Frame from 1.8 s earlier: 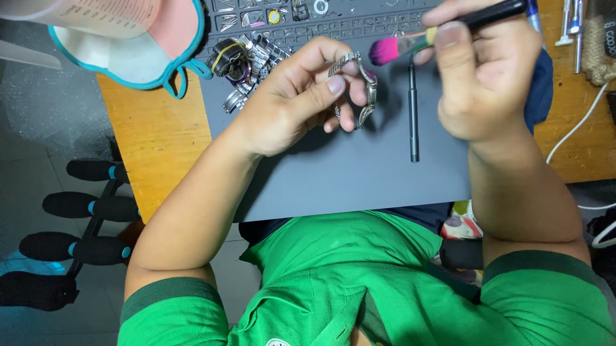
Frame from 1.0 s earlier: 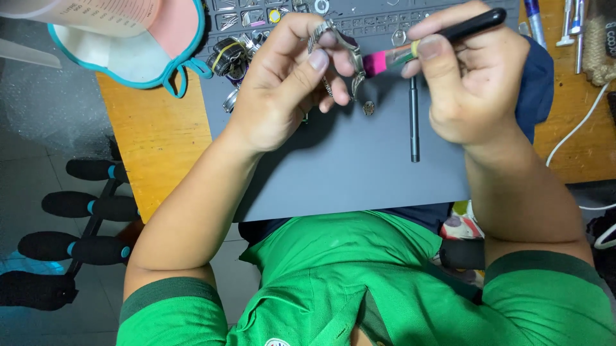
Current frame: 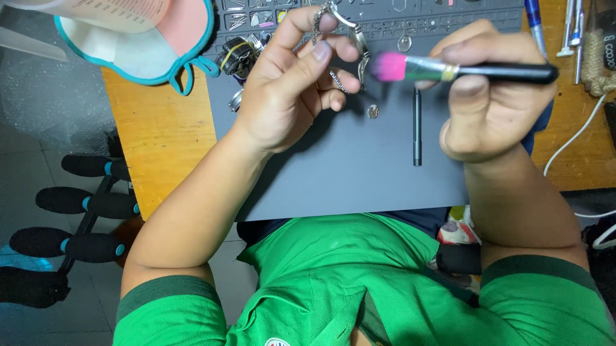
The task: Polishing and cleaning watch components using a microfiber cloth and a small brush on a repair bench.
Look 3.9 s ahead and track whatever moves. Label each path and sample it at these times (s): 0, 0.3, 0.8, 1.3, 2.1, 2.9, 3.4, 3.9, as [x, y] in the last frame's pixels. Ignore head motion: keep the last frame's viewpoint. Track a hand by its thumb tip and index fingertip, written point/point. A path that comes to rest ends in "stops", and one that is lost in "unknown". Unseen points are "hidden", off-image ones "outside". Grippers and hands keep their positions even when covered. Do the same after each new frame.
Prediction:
pink-bristled brush with black handle: [462, 71] [411, 89] [413, 77] [406, 80] [402, 87] [439, 72] [431, 76] [440, 55]
silver and purple bracelet watch: [346, 46] [350, 52] [366, 62] [367, 68] [363, 62] [365, 67] [366, 59] [367, 49]
left hand: [326, 50]/[332, 29] [351, 65]/[355, 47] [355, 94]/[363, 23] [353, 98]/[370, 27] [355, 92]/[358, 25] [350, 85]/[363, 27] [360, 98]/[359, 24] [372, 124]/[362, 29]
right hand: [456, 69]/[445, 49] [409, 91]/[408, 63] [399, 91]/[399, 62] [400, 90]/[397, 62] [400, 92]/[394, 69] [437, 72]/[436, 48] [415, 79]/[416, 52] [432, 61]/[430, 39]

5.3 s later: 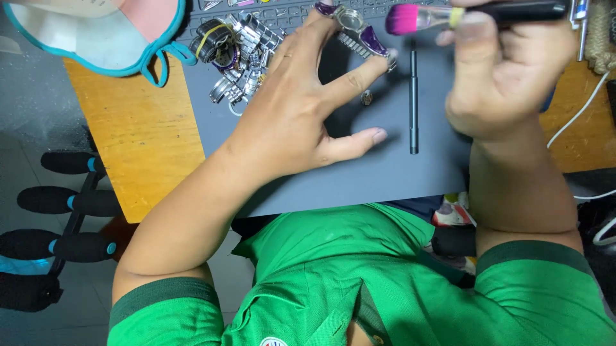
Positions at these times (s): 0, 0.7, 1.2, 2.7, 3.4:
pink-bristled brush with black handle: [476, 15] [408, 57] [414, 82] [423, 69] [448, 24]
silver and purple bracelet watch: [356, 31] [363, 28] [349, 14] [371, 44] [323, 43]
left hand: [383, 130]/[386, 59] [315, 46]/outside [277, 18]/outside [315, 54]/outside [304, 15]/[307, 34]
right hand: [466, 16]/[450, 31] [409, 69]/[404, 39] [409, 79]/[402, 51] [423, 70]/[419, 42] [400, 74]/[430, 30]

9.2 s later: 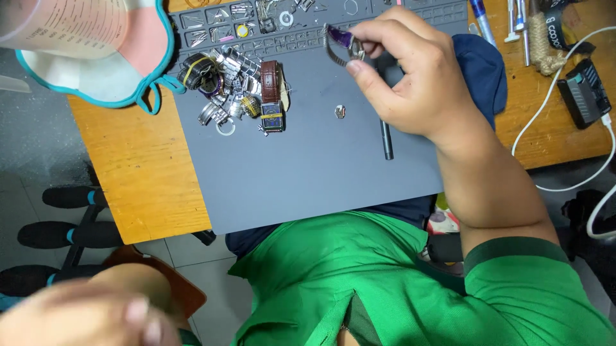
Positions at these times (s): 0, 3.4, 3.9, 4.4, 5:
silver and purple bracelet watch: [344, 45] [317, 78] stops
dark blue cloth: [481, 77] [481, 77] [481, 77] [481, 77] [453, 72]
thin white watch gasket ring: [351, 7] [351, 7] [352, 10] [353, 15] [325, 103]

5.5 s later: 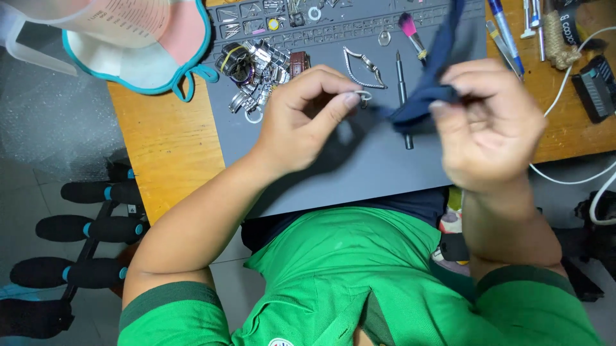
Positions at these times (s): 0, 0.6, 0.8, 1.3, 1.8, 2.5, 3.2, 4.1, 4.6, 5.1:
dark blue cloth: [429, 86] [327, 76] [328, 65] [338, 89] [348, 112] [343, 88] [359, 86] [355, 87] [352, 123] [355, 106]
thin white watch gasket ring: [362, 95] [338, 86] [329, 83] [326, 74] [323, 64] [342, 71] [359, 77] [346, 75] [354, 84] [362, 94]
left hand: [354, 99]/[357, 95] [322, 90]/[327, 82] [323, 82]/[324, 81] [315, 81]/[330, 66] [309, 58]/[318, 63] [329, 84]/[332, 72] [322, 69]/[325, 77] [339, 99]/[338, 72] [342, 112]/[334, 114] [288, 88]/[294, 90]
right hand: [441, 96]/[451, 88] [351, 85]/[351, 71] [358, 79]/[354, 70] [344, 88]/[342, 76] [362, 97]/[360, 104] [348, 83]/[352, 76] [369, 67]/[367, 68] [354, 74]/[358, 73] [351, 111]/[355, 100] [372, 88]/[375, 86]

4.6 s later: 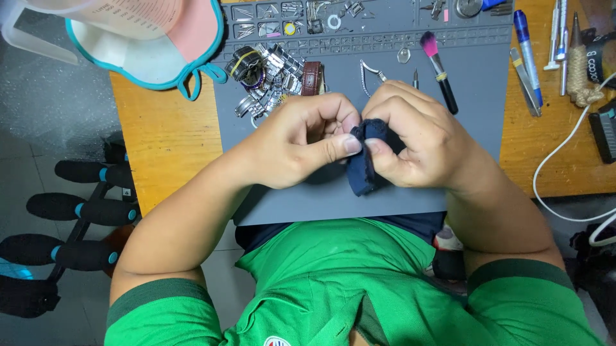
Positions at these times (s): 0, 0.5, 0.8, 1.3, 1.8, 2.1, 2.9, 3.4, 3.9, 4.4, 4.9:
silver and purple bracelet watch: [372, 77] [372, 77] [372, 77] [372, 77] [372, 77] [372, 77] [372, 77] [370, 77] [368, 78] [366, 79] [361, 100]
dark blue cloth: [366, 152] [371, 135] [371, 135] [372, 136] [363, 137] [505, 100] [541, 100] stops
thin white watch gasket ring: [374, 116] [382, 128] [380, 127] [355, 110] [328, 90] [345, 84] [409, 82] [423, 82] [439, 82] [421, 94] [404, 106]
left hand: [358, 143]/[349, 142] [304, 111]/[310, 115] [317, 118]/[301, 134] [358, 124]/[355, 124] [311, 80]/[314, 90] [336, 77]/[338, 85] [381, 92]/[385, 85] [401, 85]/[388, 79] [371, 94]/[372, 73] [359, 94]/[364, 68] [365, 105]/[358, 94]
right hand: [368, 144]/[373, 130] [394, 124]/[395, 120] [393, 126]/[394, 118] [378, 131]/[375, 118] [381, 134]/[384, 117] [562, 85]/[545, 58] [418, 79]/[422, 60] [449, 53]/[446, 42] [438, 82]/[447, 63] [410, 122]/[399, 114] [377, 130]/[380, 113]

